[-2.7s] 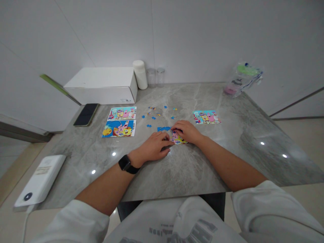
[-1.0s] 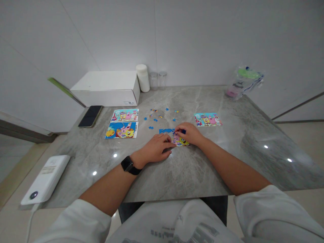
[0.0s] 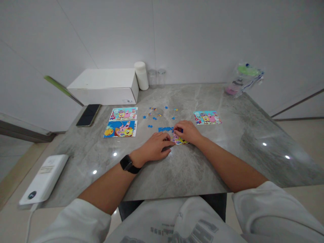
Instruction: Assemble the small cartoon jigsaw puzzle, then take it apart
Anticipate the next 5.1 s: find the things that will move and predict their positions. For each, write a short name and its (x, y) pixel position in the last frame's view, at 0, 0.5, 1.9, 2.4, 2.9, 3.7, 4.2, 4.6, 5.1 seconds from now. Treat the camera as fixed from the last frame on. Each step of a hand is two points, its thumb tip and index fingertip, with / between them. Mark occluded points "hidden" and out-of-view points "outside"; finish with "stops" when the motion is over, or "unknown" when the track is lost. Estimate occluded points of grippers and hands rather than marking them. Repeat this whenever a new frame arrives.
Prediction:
left hand: (171, 151)/(176, 146) (171, 151)/(176, 146) (170, 150)/(176, 145) (168, 140)/(172, 134) (171, 138)/(174, 134) (172, 132)/(170, 134) (173, 132)/(169, 134) (172, 131)/(170, 133) (163, 137)/(164, 137)
right hand: (174, 131)/(174, 131) (175, 133)/(172, 133) (179, 137)/(173, 135) (181, 134)/(177, 132) (178, 137)/(175, 134) (177, 138)/(174, 137) (178, 138)/(175, 138) stops

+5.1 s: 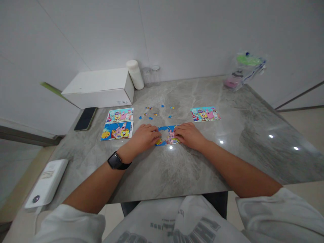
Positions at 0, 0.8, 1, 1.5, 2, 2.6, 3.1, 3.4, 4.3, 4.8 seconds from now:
left hand: (159, 137)/(160, 136) (149, 134)/(151, 133) (149, 134)/(151, 134) (149, 135)/(152, 134) (150, 135)/(152, 135) (150, 135)/(153, 135) (154, 134)/(156, 133) (166, 135)/(167, 136) stops
right hand: (175, 137)/(174, 137) (182, 128)/(180, 127) (182, 128)/(181, 128) (182, 128)/(180, 129) (176, 135)/(171, 132) (175, 138)/(171, 132) stops

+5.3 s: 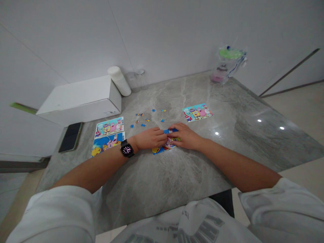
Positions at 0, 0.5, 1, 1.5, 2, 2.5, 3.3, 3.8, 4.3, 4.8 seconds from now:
right hand: (170, 143)/(166, 137) (169, 141)/(168, 137) (169, 142)/(167, 137) (168, 142)/(166, 137) (168, 142)/(166, 136) (168, 141)/(166, 136) (169, 142)/(167, 137) (169, 142)/(168, 141) (168, 138)/(167, 139) (168, 136)/(168, 137)

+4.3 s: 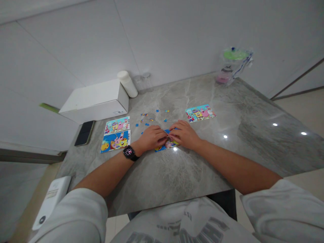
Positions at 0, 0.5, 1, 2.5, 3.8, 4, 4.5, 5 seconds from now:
left hand: (168, 139)/(166, 138) (168, 137)/(166, 138) (162, 136)/(162, 137) (168, 158)/(170, 156) stops
right hand: (170, 136)/(168, 137) (169, 135)/(169, 136) (174, 132)/(174, 132) (171, 143)/(169, 143) (171, 141)/(170, 141) stops

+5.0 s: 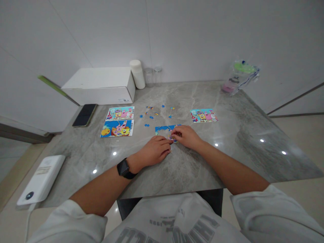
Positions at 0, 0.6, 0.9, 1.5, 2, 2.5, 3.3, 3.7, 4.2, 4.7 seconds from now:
small pink jigsaw piece: (171, 136) (172, 136) (171, 137) (172, 137) (171, 137) (170, 136) (167, 138) (167, 137) (175, 130) (171, 134)
left hand: (170, 151)/(171, 152) (170, 151)/(171, 151) (170, 151)/(171, 151) (170, 151)/(170, 152) (170, 152)/(171, 152) (167, 144)/(168, 143) (166, 139)/(165, 141) (166, 140)/(166, 141) (169, 148)/(172, 142) (170, 150)/(173, 143)
right hand: (173, 135)/(171, 136) (173, 135)/(171, 136) (173, 136)/(171, 137) (173, 136)/(171, 137) (173, 138)/(171, 138) (172, 137)/(170, 138) (167, 139)/(171, 140) (167, 142)/(165, 137) (175, 129)/(175, 129) (172, 133)/(171, 133)

